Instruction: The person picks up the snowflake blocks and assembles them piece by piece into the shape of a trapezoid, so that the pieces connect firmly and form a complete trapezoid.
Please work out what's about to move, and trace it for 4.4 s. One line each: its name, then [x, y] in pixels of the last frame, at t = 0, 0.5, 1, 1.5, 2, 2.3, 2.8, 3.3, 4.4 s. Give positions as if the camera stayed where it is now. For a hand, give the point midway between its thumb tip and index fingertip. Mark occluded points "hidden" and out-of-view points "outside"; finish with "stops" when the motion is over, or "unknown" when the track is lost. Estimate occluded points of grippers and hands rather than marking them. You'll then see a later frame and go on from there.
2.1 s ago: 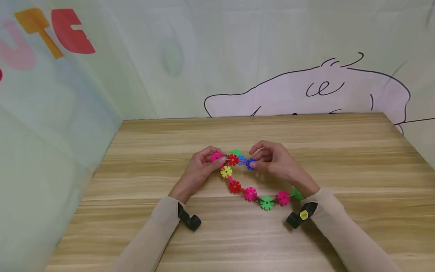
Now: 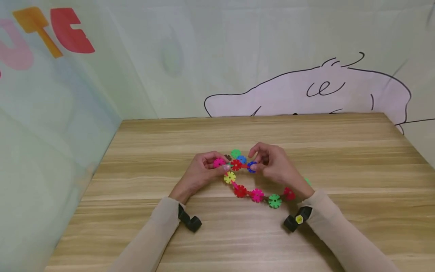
multicolored chain of snowflake blocks: [241, 191] [241, 192] [239, 187] [237, 197] [235, 198] stops
dark blue snowflake block: [251, 167] [251, 169] [249, 165] [240, 171] [237, 169] [235, 168] stops
right hand: [242, 163] [243, 166] [240, 159] [232, 162] [232, 156] [232, 158] [233, 164] [236, 164] [232, 165]

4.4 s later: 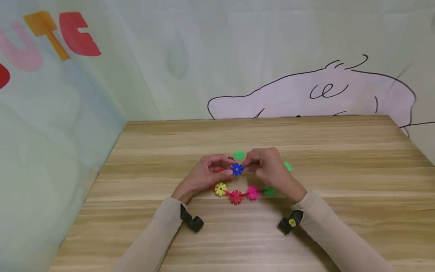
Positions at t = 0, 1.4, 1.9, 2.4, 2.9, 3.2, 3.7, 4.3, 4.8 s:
multicolored chain of snowflake blocks: [235, 197] [235, 197] [234, 198] [235, 198] [234, 199] [232, 203] [233, 210] stops
dark blue snowflake block: [237, 169] [234, 166] [235, 166] [235, 168] [235, 168] [235, 171] [226, 181] stops
light blue snowflake block: [245, 166] [243, 162] [244, 163] [244, 165] [243, 166] [243, 168] [232, 175] stops
green snowflake block: [239, 156] [247, 155] [253, 158] [251, 162] [250, 163] [249, 164] [237, 170] stops
brown snowflake block: [231, 158] [231, 158] [231, 158] [231, 158] [231, 158] [231, 158] [231, 158] [231, 158] [241, 159]
right hand: [235, 167] [237, 154] [243, 156] [241, 158] [240, 160] [240, 160] [229, 165] [223, 154] [229, 157]

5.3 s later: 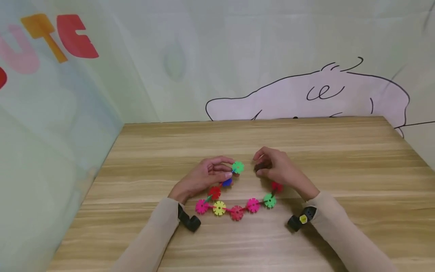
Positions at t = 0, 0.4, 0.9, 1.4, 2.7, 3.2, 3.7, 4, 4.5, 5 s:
multicolored chain of snowflake blocks: [237, 213] [234, 207] [232, 205] [230, 208] [233, 215] [232, 219] [236, 217] [253, 205] [272, 201] [273, 192]
dark blue snowflake block: [226, 181] [234, 177] [233, 176] [232, 181] [237, 184] [239, 186] [240, 183] [242, 177] [253, 193] [259, 196]
light blue snowflake block: [232, 175] [241, 171] [241, 170] hidden hidden hidden hidden hidden [250, 186] [253, 190]
green snowflake block: [238, 168] [248, 168] [247, 167] [246, 173] [252, 174] [254, 177] [254, 173] [250, 160] [246, 178] [246, 185]
brown snowflake block: [260, 168] [258, 164] [257, 162] [254, 170] [261, 170] [263, 173] [261, 168] [255, 153] [245, 170] [239, 179]
left hand: [225, 168] [234, 167] [235, 167] [235, 172] [240, 174] [244, 176] [244, 172] [242, 160] [229, 156] [235, 171]
right hand: [247, 166] [248, 163] [247, 163] [247, 167] [271, 168] [262, 166] [260, 160] [262, 159] [249, 159] [275, 168]

